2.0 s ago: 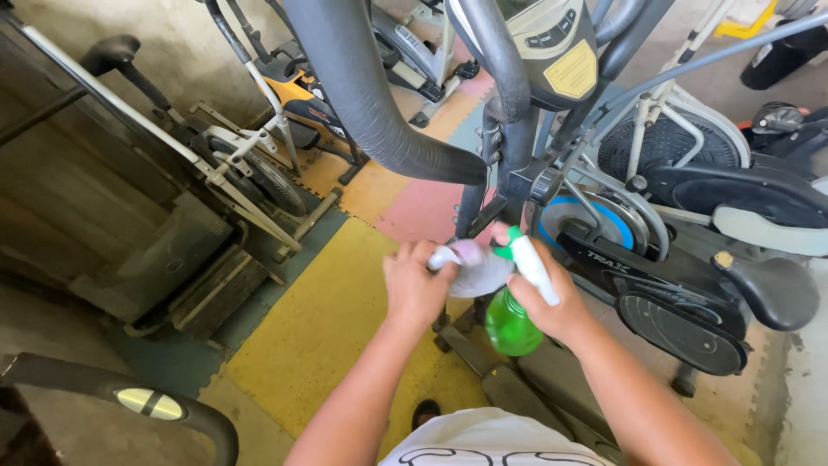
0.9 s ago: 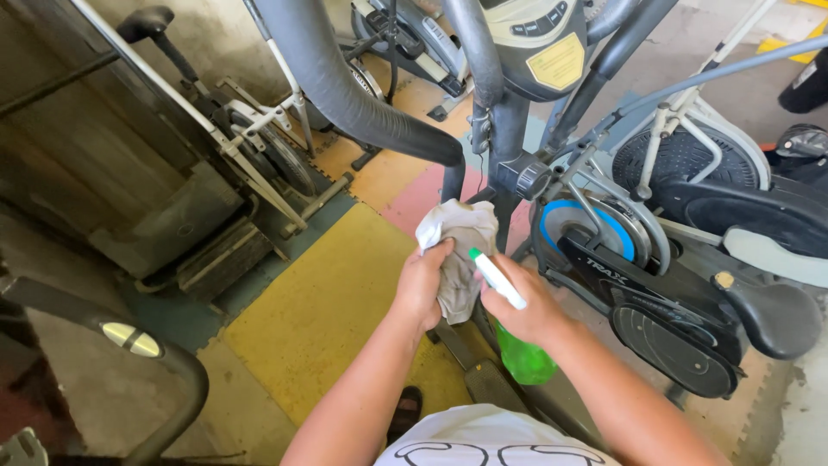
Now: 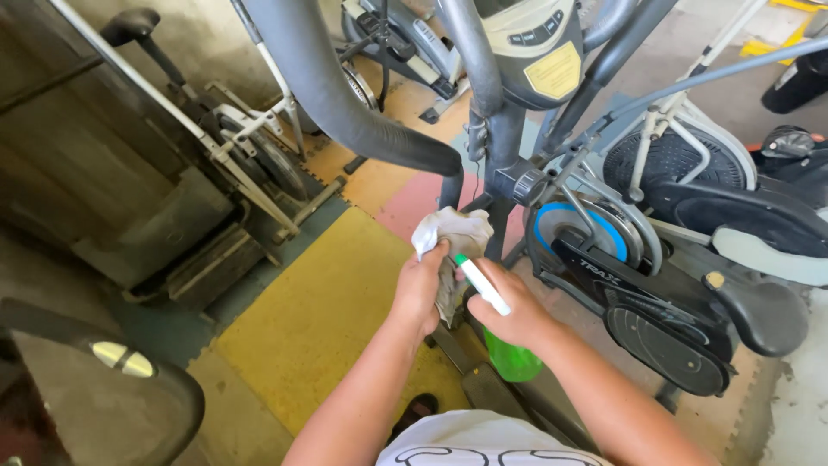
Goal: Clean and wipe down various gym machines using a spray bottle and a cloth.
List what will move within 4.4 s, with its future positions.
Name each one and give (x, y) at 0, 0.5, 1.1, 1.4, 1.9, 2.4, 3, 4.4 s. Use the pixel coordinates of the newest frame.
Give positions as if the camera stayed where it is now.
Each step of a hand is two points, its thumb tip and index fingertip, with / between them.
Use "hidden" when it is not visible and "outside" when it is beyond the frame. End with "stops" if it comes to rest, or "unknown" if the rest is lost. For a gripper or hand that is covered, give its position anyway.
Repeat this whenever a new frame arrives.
green spray bottle with white trigger head: (505, 330) (481, 305) (462, 298) (464, 303) (463, 304) (472, 316) (474, 315) (485, 325)
white and lilac cleaning cloth: (453, 241) (408, 216) (469, 147) (482, 170) (443, 197) (455, 211) (444, 193) (449, 219)
left hand: (444, 242)/(451, 244) (391, 204)/(414, 201) (429, 150)/(444, 147) (450, 164)/(461, 154) (449, 211)/(452, 194) (446, 241)/(454, 222) (448, 199)/(452, 187) (467, 239)/(459, 230)
right hand: (474, 298)/(462, 271) (463, 277)/(452, 247) (453, 266)/(451, 236) (457, 270)/(458, 240) (457, 266)/(457, 236) (460, 264)/(466, 249) (465, 270)/(468, 248) (473, 277)/(477, 256)

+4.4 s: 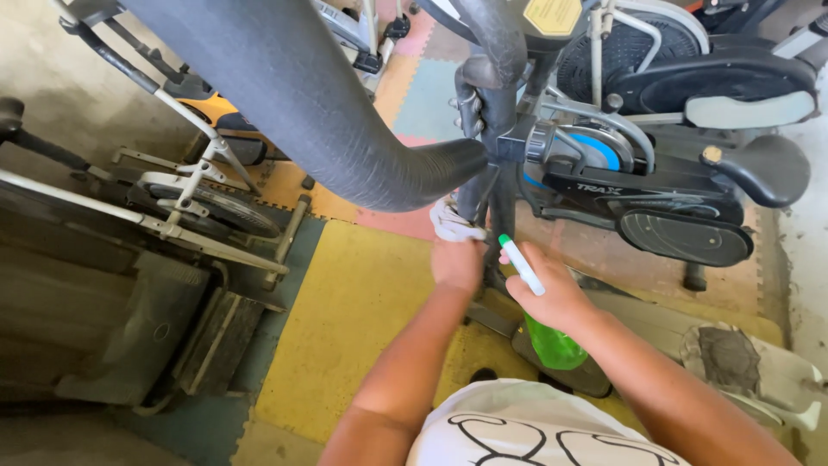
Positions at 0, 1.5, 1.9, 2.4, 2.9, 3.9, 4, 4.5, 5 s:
green spray bottle with white trigger head: (547, 324) (535, 317) (522, 285) (526, 289) (532, 294) (554, 296) (550, 295) (535, 293) (543, 294)
white and lilac cleaning cloth: (453, 223) (464, 233) (413, 205) (481, 148) (449, 200) (453, 271) (435, 258) (437, 209) (462, 204)
left hand: (480, 236)/(466, 228) (458, 246)/(465, 224) (448, 205)/(440, 179) (468, 196)/(472, 173) (441, 216)/(442, 199) (448, 271)/(441, 258) (440, 257)/(428, 241) (450, 230)/(431, 202) (456, 213)/(438, 206)
right hand: (513, 280)/(507, 257) (503, 278)/(493, 259) (509, 263)/(495, 225) (515, 260)/(504, 222) (519, 254)/(511, 219) (530, 268)/(509, 244) (523, 264)/(503, 245) (511, 261)/(493, 238) (518, 264)/(503, 240)

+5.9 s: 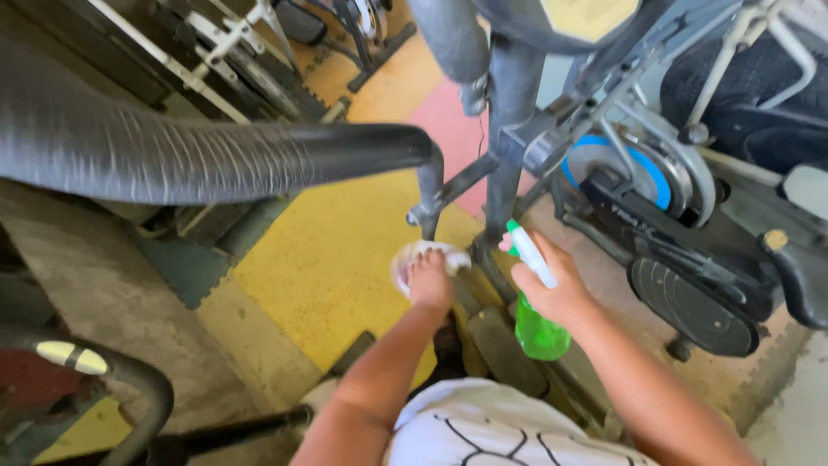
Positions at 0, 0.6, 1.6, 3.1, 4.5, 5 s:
green spray bottle with white trigger head: (540, 308) (524, 316) (521, 308) (510, 283) (538, 310) (527, 309)
white and lilac cleaning cloth: (427, 263) (452, 254) (433, 186) (416, 141) (465, 231) (461, 231)
left hand: (448, 268)/(449, 252) (435, 241)/(452, 237) (424, 181)/(441, 199) (376, 157)/(393, 129) (445, 206)/(458, 205) (466, 218)/(462, 204)
right hand: (521, 266)/(511, 241) (486, 275)/(477, 251) (485, 276)/(475, 246) (490, 255)/(481, 219) (508, 268)/(501, 232) (499, 261)/(496, 219)

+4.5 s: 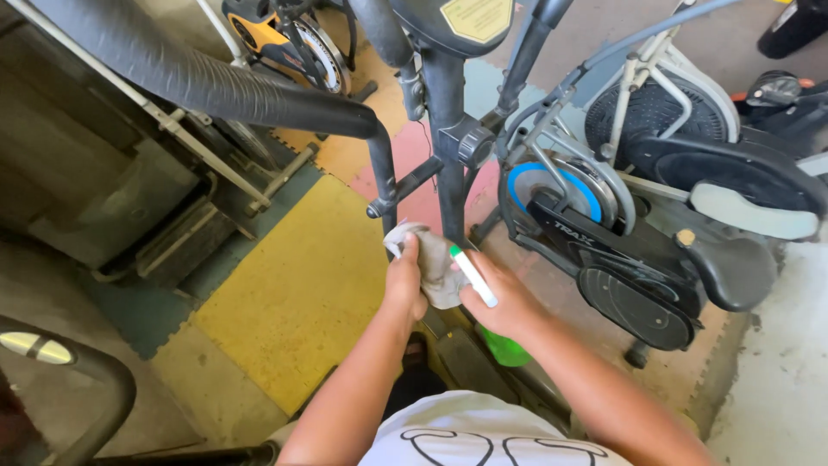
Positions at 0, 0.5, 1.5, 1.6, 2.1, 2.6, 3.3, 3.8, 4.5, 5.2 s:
green spray bottle with white trigger head: (495, 326) (485, 326) (474, 327) (472, 329) (476, 332) (508, 330) (523, 289) (527, 281) (529, 267) (531, 268)
white and lilac cleaning cloth: (431, 261) (427, 261) (420, 211) (424, 221) (451, 236) (482, 292) (506, 152) (501, 169) (513, 150) (493, 177)
left hand: (410, 239)/(423, 238) (430, 249)/(426, 237) (417, 209)/(428, 206) (420, 206)/(431, 207) (443, 210)/(460, 221) (483, 261)/(497, 275) (505, 197)/(496, 152) (517, 187)/(526, 150) (526, 192)/(538, 159) (489, 211)/(497, 176)
right hand: (466, 289)/(458, 256) (458, 283)/(452, 245) (448, 276)/(452, 259) (449, 275)/(454, 256) (454, 284)/(462, 256) (500, 281)/(512, 250) (529, 249)/(546, 217) (530, 241)/(541, 209) (525, 226)/(531, 192) (523, 230)/(530, 199)

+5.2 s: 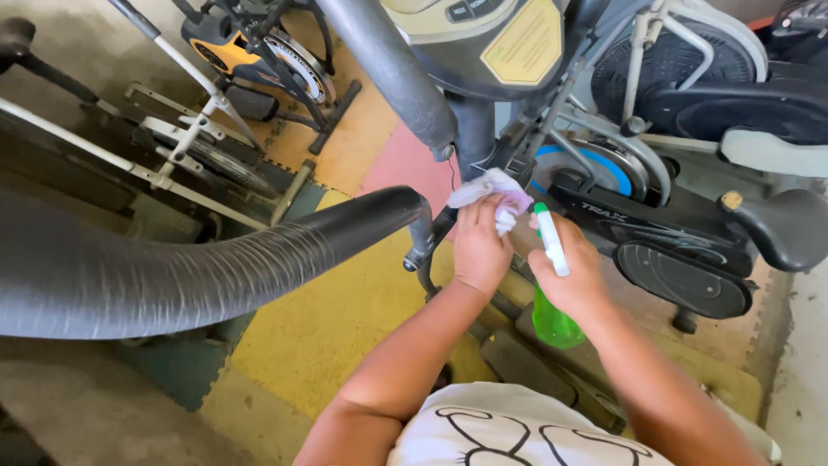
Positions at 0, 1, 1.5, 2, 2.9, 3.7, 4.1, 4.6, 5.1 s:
green spray bottle with white trigger head: (555, 295) (569, 308) (563, 306) (562, 306) (554, 306) (546, 295) (529, 296) (527, 287) (532, 289)
white and lilac cleaning cloth: (493, 198) (531, 188) (508, 223) (525, 167) (509, 144) (467, 207) (461, 198) (406, 169) (451, 173)
left hand: (496, 234)/(498, 197) (447, 180)/(498, 154) (470, 202)/(497, 194) (549, 200)/(542, 164) (516, 177)/(538, 148) (469, 226)/(465, 206) (468, 201)/(458, 188) (448, 184)/(405, 153) (441, 179)/(401, 145)
right hand: (538, 255)/(539, 220) (551, 269)/(552, 232) (546, 265)/(548, 227) (549, 262)/(554, 229) (537, 260)/(535, 226) (525, 266)/(515, 237) (511, 261)/(499, 232) (509, 256)/(499, 217) (513, 258)/(501, 220)

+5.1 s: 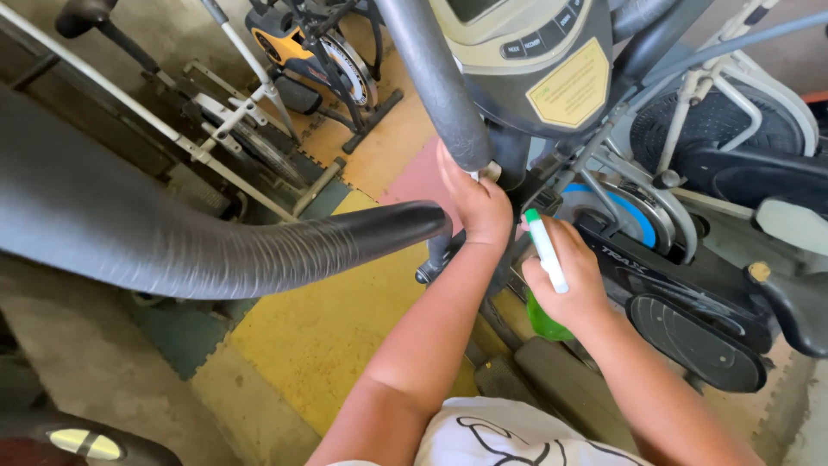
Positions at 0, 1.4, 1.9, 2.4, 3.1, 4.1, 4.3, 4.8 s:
green spray bottle with white trigger head: (547, 291) (580, 211) (577, 236) (578, 319) (586, 385) (609, 410) (622, 429) (627, 409)
white and lilac cleaning cloth: (486, 172) (519, 152) (486, 179) (523, 184) (579, 304) (660, 397) (671, 414) (669, 414)
left hand: (476, 177)/(444, 139) (504, 177)/(511, 143) (488, 214)/(484, 193) (548, 225)/(561, 186) (568, 310)/(585, 306) (589, 432)/(631, 358) (606, 455)/(656, 407) (620, 428)/(651, 400)
right hand: (533, 259)/(528, 221) (582, 184)/(580, 137) (586, 214)/(583, 171) (575, 284)/(579, 251) (580, 354)/(596, 315) (614, 435)/(655, 401) (644, 440)/(658, 416) (689, 459)/(696, 450)

